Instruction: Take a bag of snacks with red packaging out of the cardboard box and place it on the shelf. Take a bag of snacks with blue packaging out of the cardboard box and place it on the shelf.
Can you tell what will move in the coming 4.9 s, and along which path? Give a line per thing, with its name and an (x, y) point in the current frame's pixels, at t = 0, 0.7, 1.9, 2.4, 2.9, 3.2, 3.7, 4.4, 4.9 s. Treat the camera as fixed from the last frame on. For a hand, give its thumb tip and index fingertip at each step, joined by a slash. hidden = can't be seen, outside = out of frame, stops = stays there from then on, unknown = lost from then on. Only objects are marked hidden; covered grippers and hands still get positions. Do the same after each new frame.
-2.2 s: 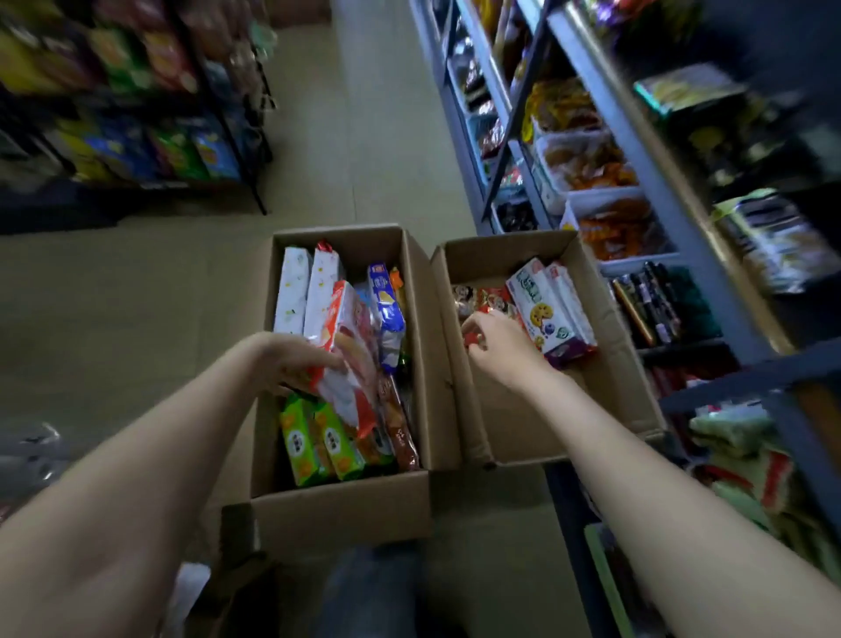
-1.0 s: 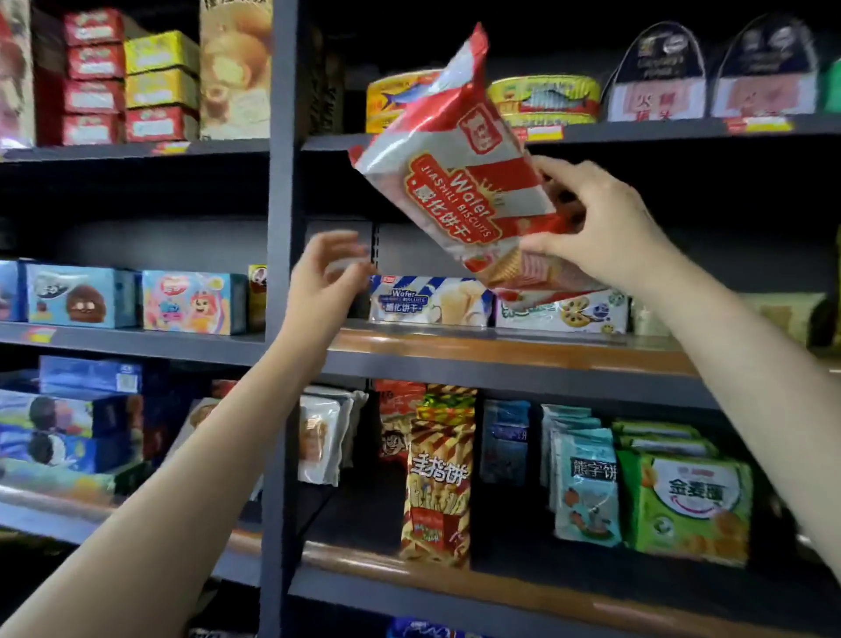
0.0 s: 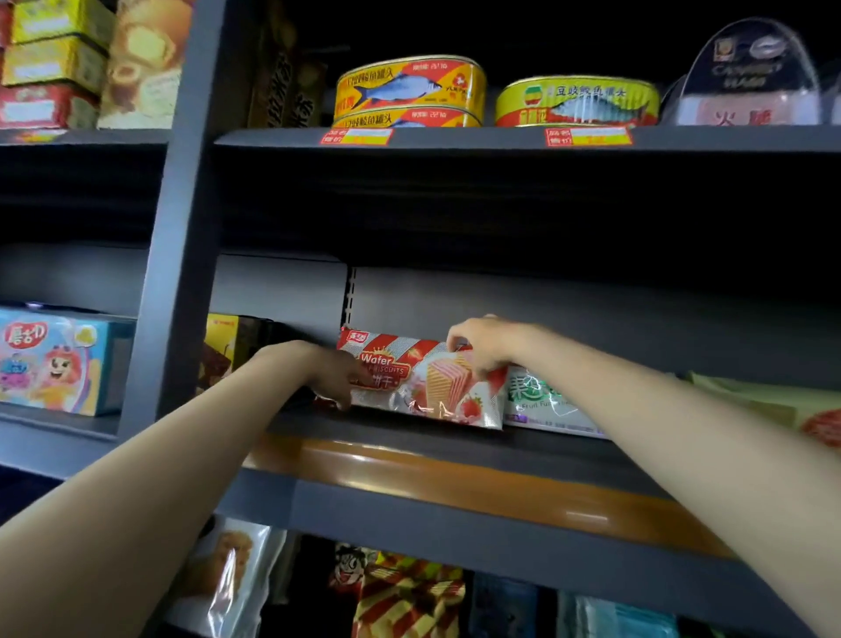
red and white wafer pack: (423, 379) (395, 385) stops
blue and white wafer pack: hidden hidden hidden hidden (397, 331) (496, 300) (418, 375) (440, 350) (388, 218)
left hand: (346, 407)/(372, 378) outside unknown
right hand: (478, 376)/(449, 349) outside unknown

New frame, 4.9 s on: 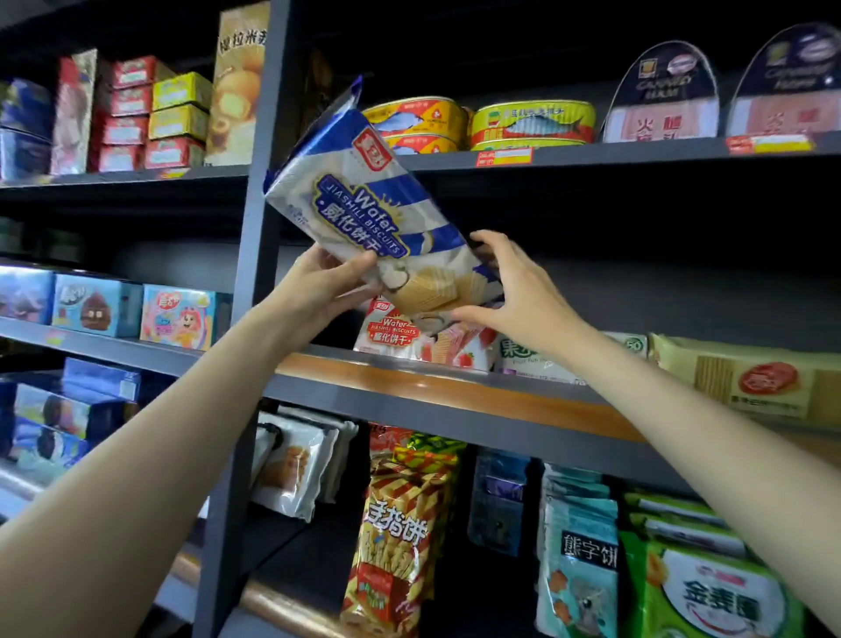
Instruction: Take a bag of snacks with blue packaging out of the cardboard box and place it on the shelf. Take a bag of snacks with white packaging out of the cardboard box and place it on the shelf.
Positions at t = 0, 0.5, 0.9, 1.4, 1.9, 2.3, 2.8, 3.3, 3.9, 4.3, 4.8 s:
blue and white wafer pack: (381, 217) (428, 331) (418, 336) (407, 333) stops
white and red fruit cookie pack: hidden hidden hidden hidden hidden hidden outside (245, 598) (629, 253) (628, 359) (575, 358)
left hand: (376, 256)/(375, 242) (344, 291)/(338, 290) (387, 350)/(383, 343) (310, 270)/(333, 272) unknown
right hand: (447, 307)/(469, 230) (473, 304)/(470, 285) (472, 319)/(472, 316) (375, 280)/(365, 283) outside unknown

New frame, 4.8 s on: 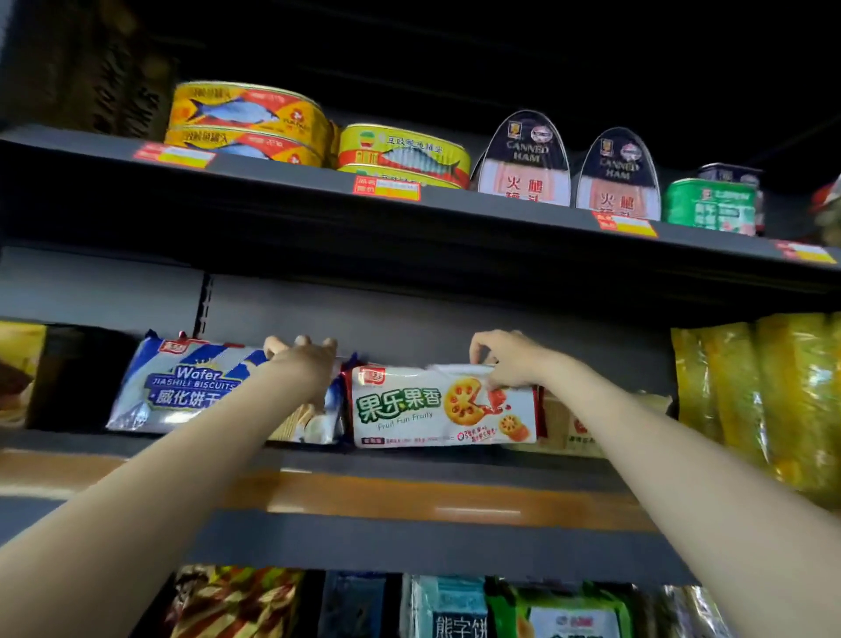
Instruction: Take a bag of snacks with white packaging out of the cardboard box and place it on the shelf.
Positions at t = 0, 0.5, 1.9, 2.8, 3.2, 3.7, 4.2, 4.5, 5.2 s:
left hand: (320, 408)/(326, 340) (335, 383)/(332, 336) (343, 429)/(357, 414) unknown
right hand: (486, 386)/(473, 367) (501, 378)/(462, 356) (485, 400)/(437, 385) outside unknown

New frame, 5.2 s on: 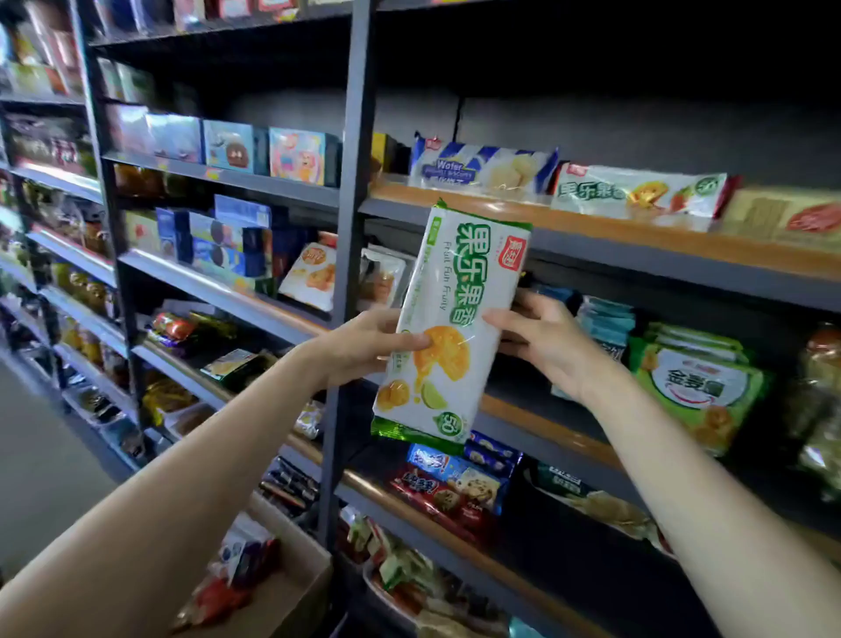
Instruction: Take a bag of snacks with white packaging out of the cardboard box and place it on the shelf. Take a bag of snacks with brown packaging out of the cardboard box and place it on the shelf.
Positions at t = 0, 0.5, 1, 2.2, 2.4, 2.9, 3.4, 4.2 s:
white and green fruit cookie pack: (449, 326) (639, 86) (636, 190) hidden hidden hidden hidden (636, 188)
brown and white wafer pack: hidden hidden hidden hidden hidden outside outside (314, 441)
left hand: (427, 345)/(439, 335) (547, 129)/(534, 109) (554, 161)/(563, 141) (201, 462)/(185, 466) (64, 586)/(45, 608) outside outside (278, 432)/(282, 432)
right hand: (481, 315)/(480, 296) (667, 141)/(693, 70) (655, 185)/(654, 159) (323, 459)/(310, 434) (232, 525)/(226, 506) outside outside (332, 441)/(341, 395)

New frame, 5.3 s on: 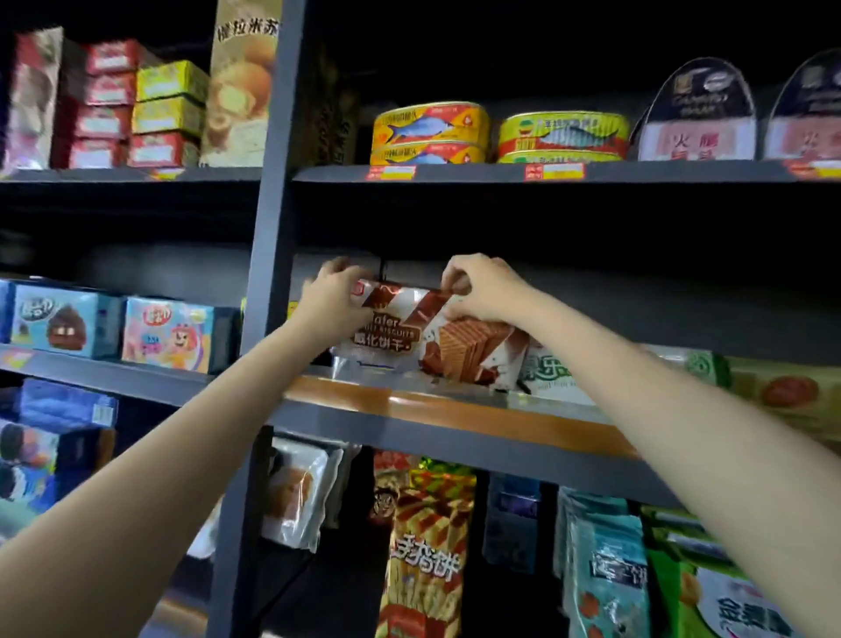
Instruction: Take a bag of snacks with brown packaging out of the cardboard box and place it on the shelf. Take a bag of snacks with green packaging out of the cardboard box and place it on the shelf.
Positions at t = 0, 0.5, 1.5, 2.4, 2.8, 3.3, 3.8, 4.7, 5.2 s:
brown and white wafer pack: (431, 335) (420, 353) hidden hidden hidden (405, 334) stops
green ring biscuit bag: hidden hidden hidden hidden hidden outside (668, 541) outside hidden
left hand: (370, 304)/(373, 266) (369, 351)/(383, 301) unknown
right hand: (438, 315)/(439, 293) (460, 353)/(451, 319) outside unknown

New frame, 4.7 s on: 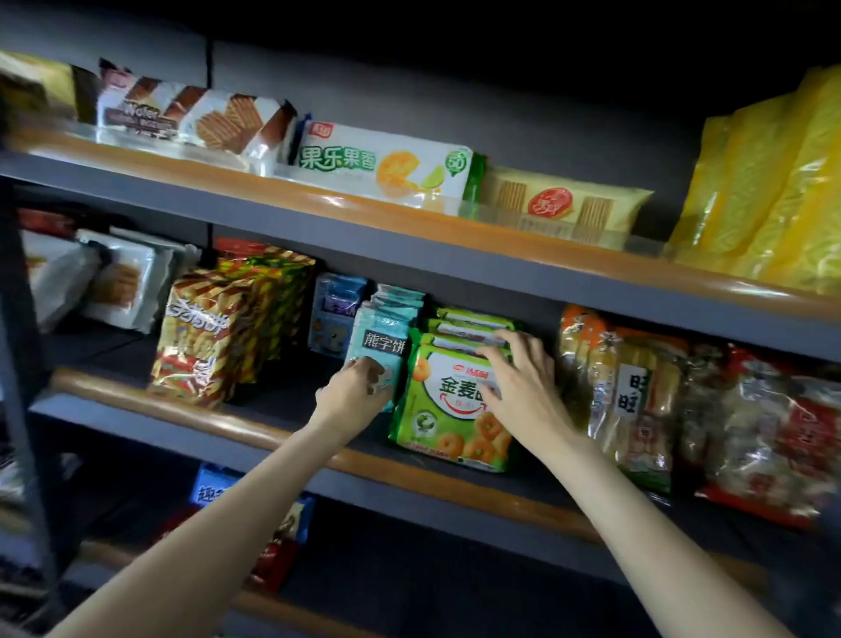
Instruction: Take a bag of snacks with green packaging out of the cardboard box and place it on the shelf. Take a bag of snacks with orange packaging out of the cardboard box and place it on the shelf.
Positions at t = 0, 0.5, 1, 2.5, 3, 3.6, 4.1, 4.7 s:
orange rice cracker bag: outside outside outside (283, 461) (618, 409) (615, 418) (610, 423) hidden
left hand: (390, 384)/(379, 372) outside unknown
right hand: (483, 382)/(480, 347) (22, 551)/outside outside (281, 551)/(329, 474) (662, 489)/(690, 445) (679, 469)/(690, 440) (687, 506)/(645, 440) outside

